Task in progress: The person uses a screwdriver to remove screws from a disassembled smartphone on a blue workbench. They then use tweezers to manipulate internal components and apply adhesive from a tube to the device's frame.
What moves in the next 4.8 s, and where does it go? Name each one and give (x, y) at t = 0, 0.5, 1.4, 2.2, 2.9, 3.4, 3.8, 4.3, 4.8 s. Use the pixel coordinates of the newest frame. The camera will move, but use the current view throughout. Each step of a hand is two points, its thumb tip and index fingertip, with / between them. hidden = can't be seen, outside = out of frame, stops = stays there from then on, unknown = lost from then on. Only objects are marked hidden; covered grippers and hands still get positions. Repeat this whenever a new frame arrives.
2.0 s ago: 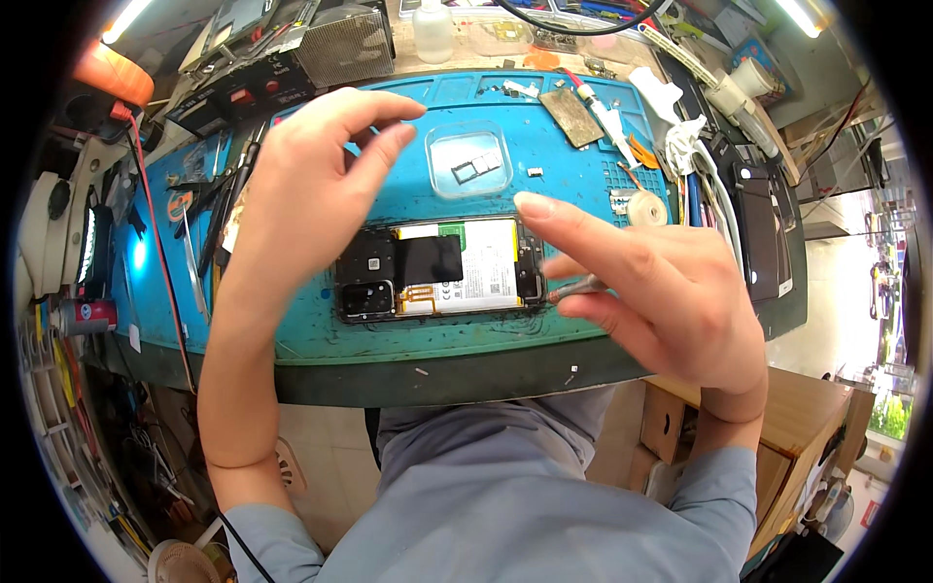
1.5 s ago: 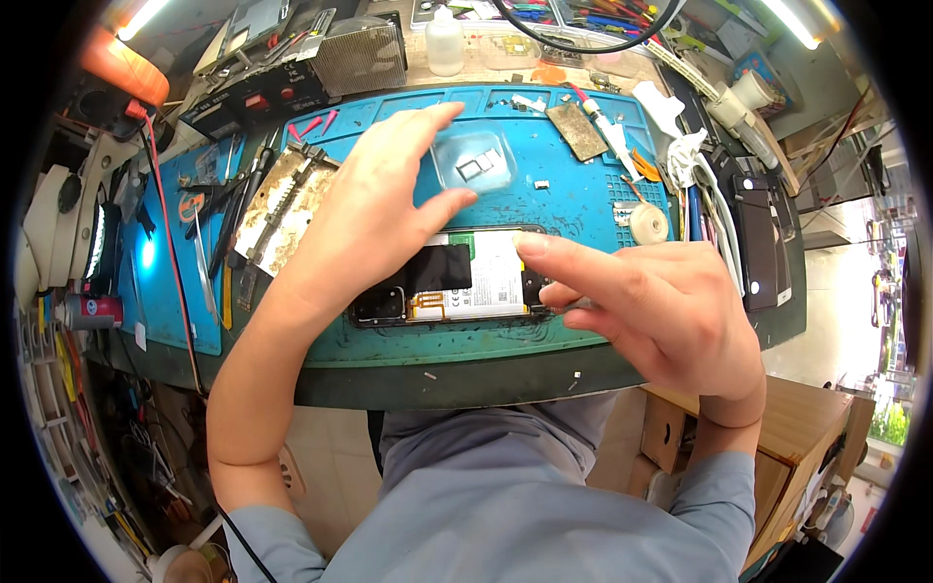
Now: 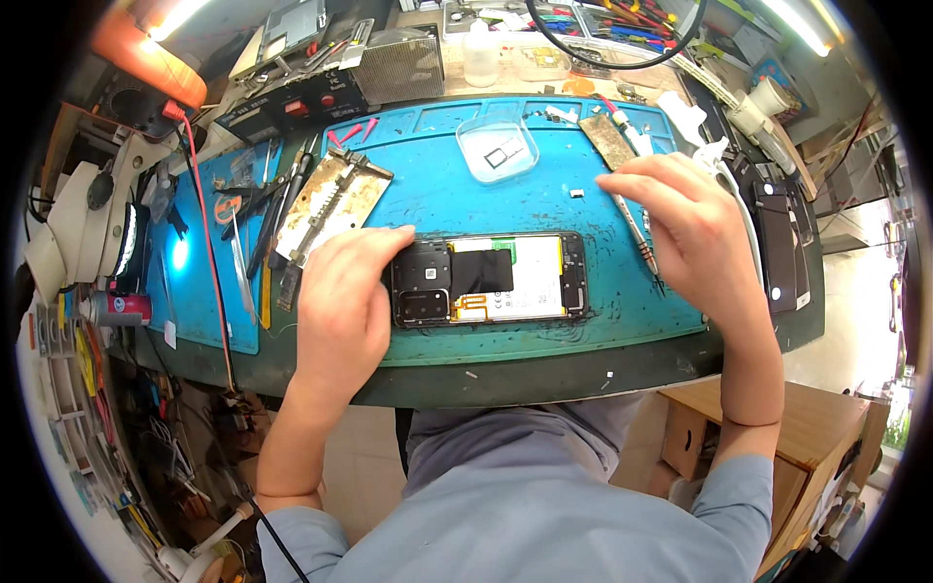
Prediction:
black smartphone with back cover removed: (488, 278) (488, 278) (488, 278) (512, 280) stops
metal tweezers with yellow band: hidden (701, 232) (701, 232) (716, 224) (501, 409) (502, 409) (497, 410) (503, 413) (494, 405)
left hand: (364, 273)/(405, 228) (350, 289)/(387, 242) (392, 356)/(396, 317) (441, 345)/(433, 282) (424, 348)/(429, 299) (425, 348)/(430, 300) (426, 349)/(433, 302) (430, 359)/(434, 320) (425, 348)/(432, 325)
right hand: (654, 211)/(614, 189) (637, 275)/(582, 248) (637, 328)/(610, 293) (719, 231)/(716, 202) (488, 402)/(484, 377) (486, 399)/(482, 377) (480, 400)/(474, 376) (477, 405)/(473, 379) (479, 394)/(476, 376)

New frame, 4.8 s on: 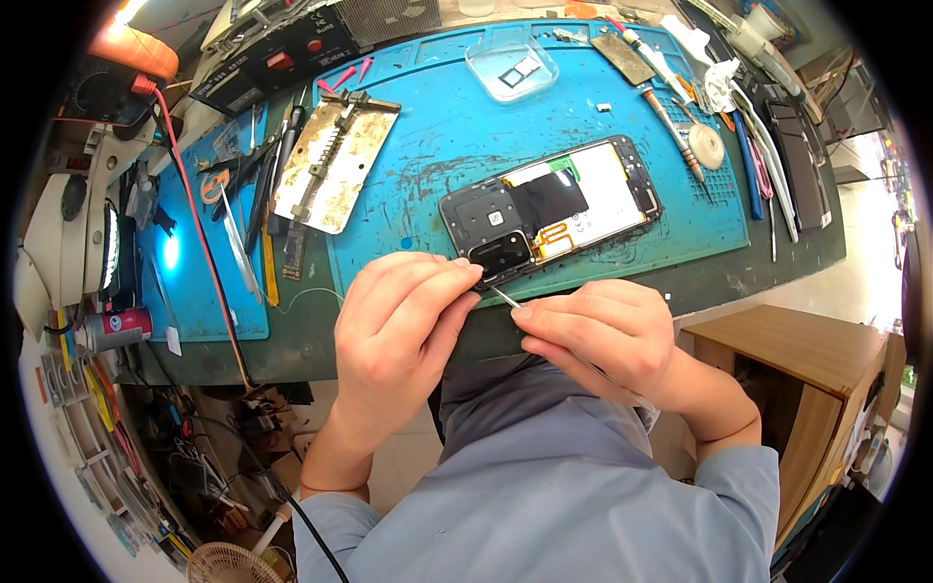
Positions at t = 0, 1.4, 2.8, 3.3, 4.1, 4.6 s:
metal tweezers with yellow band: (566, 341) (604, 340) (593, 334) (626, 353) (713, 285) (709, 290)
left hand: (461, 296)/(470, 264) (461, 309)/(463, 300) (476, 285)/(461, 203) (500, 324)/(507, 306) (591, 301)/(617, 247) (598, 284)/(611, 242)
right hand: (530, 340)/(529, 317) (555, 322)/(560, 302) (545, 332)/(546, 308) (552, 364)/(551, 341) (658, 285)/(676, 256) (654, 287)/(672, 260)

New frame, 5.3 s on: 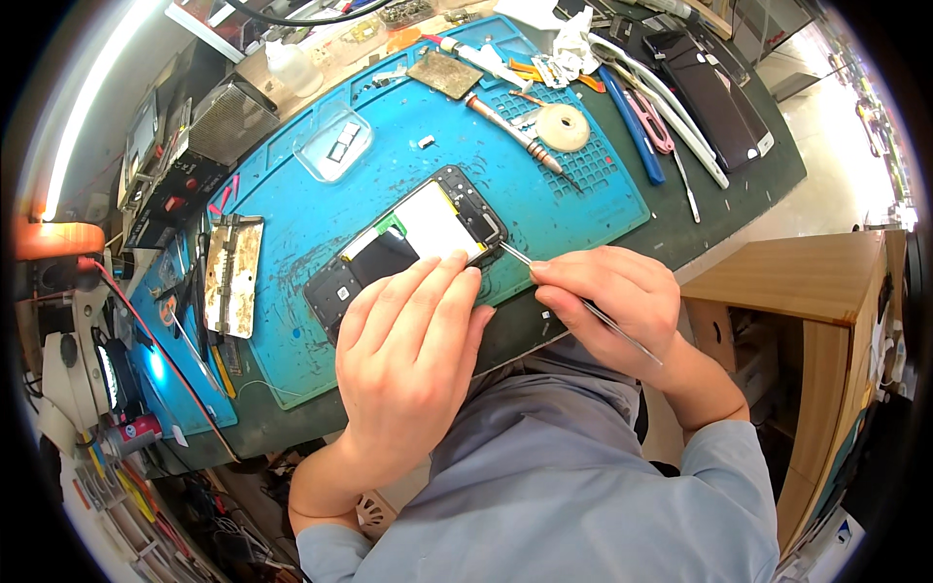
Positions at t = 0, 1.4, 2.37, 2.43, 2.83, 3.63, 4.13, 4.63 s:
black smartphone with back cover removed: (405, 252) (401, 260) (405, 264) (404, 262) (387, 238) (382, 163) (431, 112) (406, 224)
black SIM card tray: (343, 144) (343, 144) (362, 143) (358, 143) (342, 145) (362, 20) outside (392, 63)
metal tweezers with yellow band: (583, 302) (665, 292) (604, 217) stops
left hand: (475, 310)/(466, 275) (519, 396)/(493, 389) (373, 351)/(321, 281) (377, 350)/(326, 279) (356, 313)/(302, 254) (325, 194)/(303, 151) (415, 122)/(404, 79) (403, 240)/(390, 192)
right hand: (540, 291)/(542, 270) (659, 283)/(619, 275) (386, 129)/(381, 118) (384, 130)/(379, 119) (374, 135)/(355, 132) (379, 39)/(363, 14) outside (420, 97)/(387, 47)

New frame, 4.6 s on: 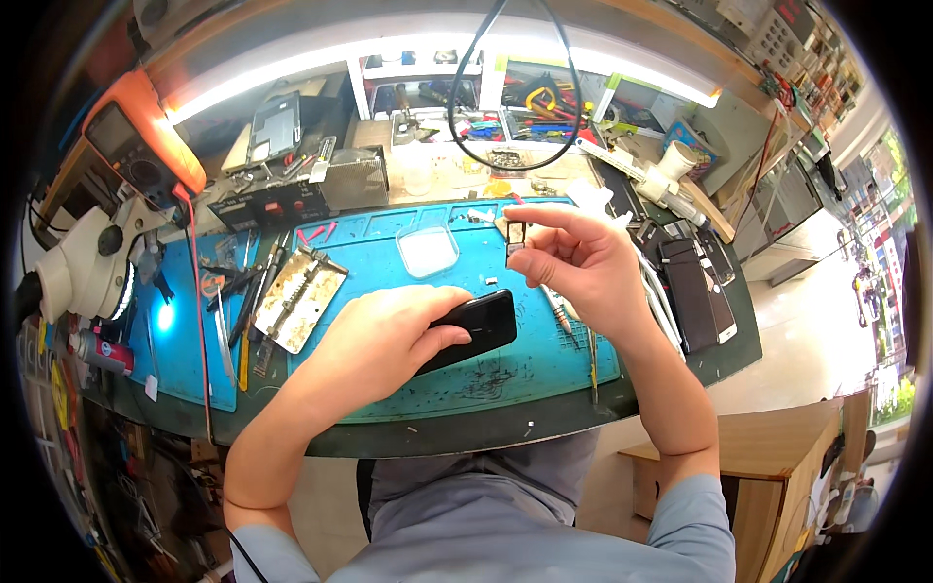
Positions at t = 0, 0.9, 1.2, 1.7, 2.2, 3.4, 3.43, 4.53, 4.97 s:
black smartphone with back cover removed: (459, 329) (468, 337) (469, 335) (467, 337) (462, 333) (424, 285) (408, 270) (383, 272) (383, 272)
black SIM card tray: (516, 238) (475, 284) (475, 284) (473, 293) (477, 294) hidden hidden hidden hidden
left hand: (459, 339)/(460, 304) (462, 350)/(459, 318) (461, 349)/(458, 317) (460, 345)/(456, 315) (458, 340)/(452, 310) (410, 267)/(414, 249) (394, 237)/(403, 226) (315, 216)/(426, 222) (313, 215)/(427, 221)
right hand: (514, 258)/(505, 211) (492, 303)/(473, 267) (493, 300)/(475, 269) (494, 300)/(487, 283) (500, 315)/(488, 291) (502, 262)/(508, 234) (506, 250)/(512, 220) (445, 347)/(432, 340) (451, 346)/(437, 334)

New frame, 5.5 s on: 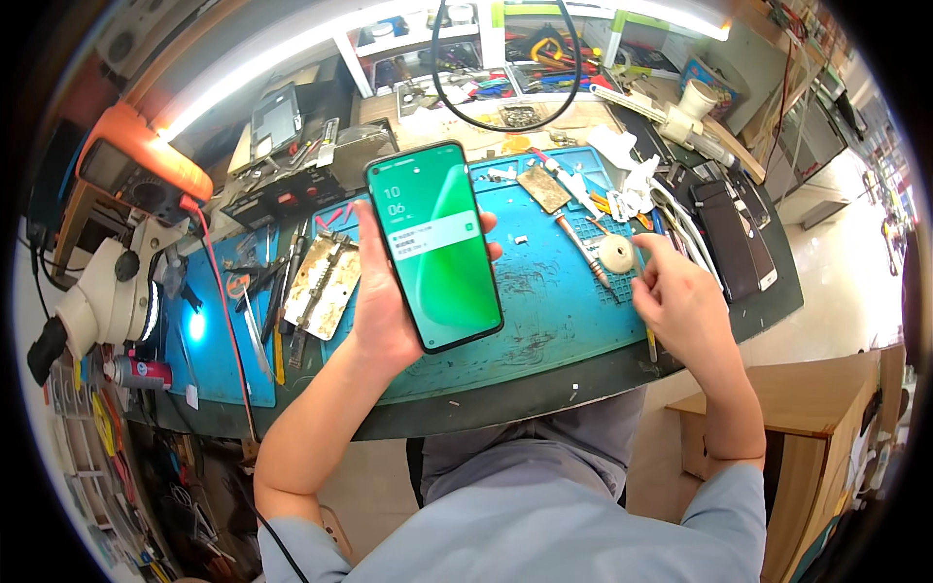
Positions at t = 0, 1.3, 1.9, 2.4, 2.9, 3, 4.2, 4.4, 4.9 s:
copper and silver precision screwdriver: (583, 252) (583, 252) (533, 201) (531, 227) (538, 212) stops
right hand: (637, 279)/(640, 245) (571, 168)/(570, 153) (532, 209)/(531, 189) (517, 234)/(524, 227) (536, 216)/(530, 198) (538, 216)/(530, 197) (531, 231)/(525, 200) stops

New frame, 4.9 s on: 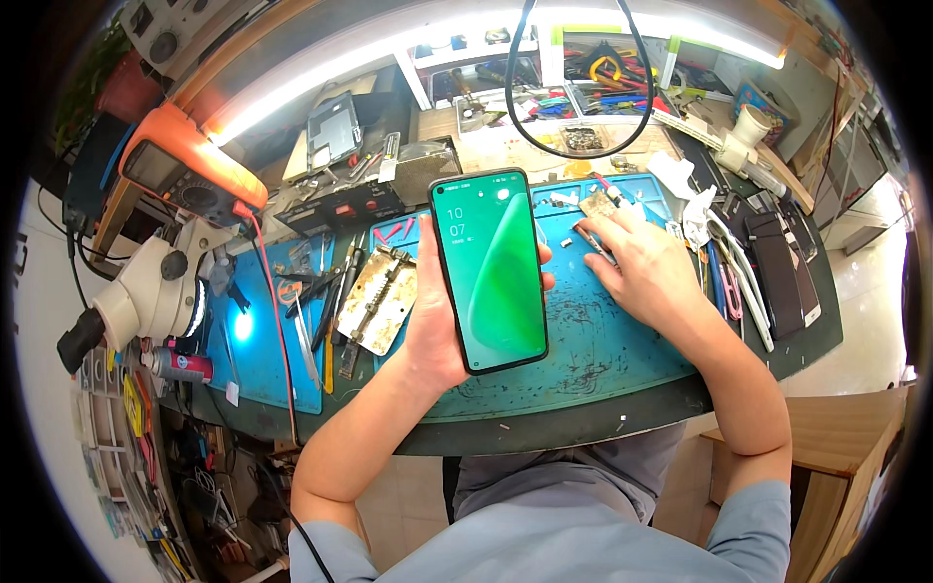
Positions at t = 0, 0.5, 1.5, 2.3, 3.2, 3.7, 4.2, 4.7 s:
black smartphone with back cover removed: (490, 270) (490, 269) (487, 266) (530, 332) (537, 340) (541, 340) (541, 341) (535, 335)
left hand: (409, 216)/(525, 221) (410, 217)/(526, 222) (405, 218)/(518, 213) (281, 196)/(351, 152) (526, 388)/(542, 324) (541, 383)/(543, 305) (554, 377)/(552, 301) (567, 374)/(568, 302)
right hand: (591, 260)/(585, 227) (591, 261)/(587, 229) (593, 246)/(595, 221) (599, 325)/(579, 306) (627, 308)/(613, 279) (613, 329)/(592, 299) (635, 391)/(617, 356) (676, 311)/(675, 277)

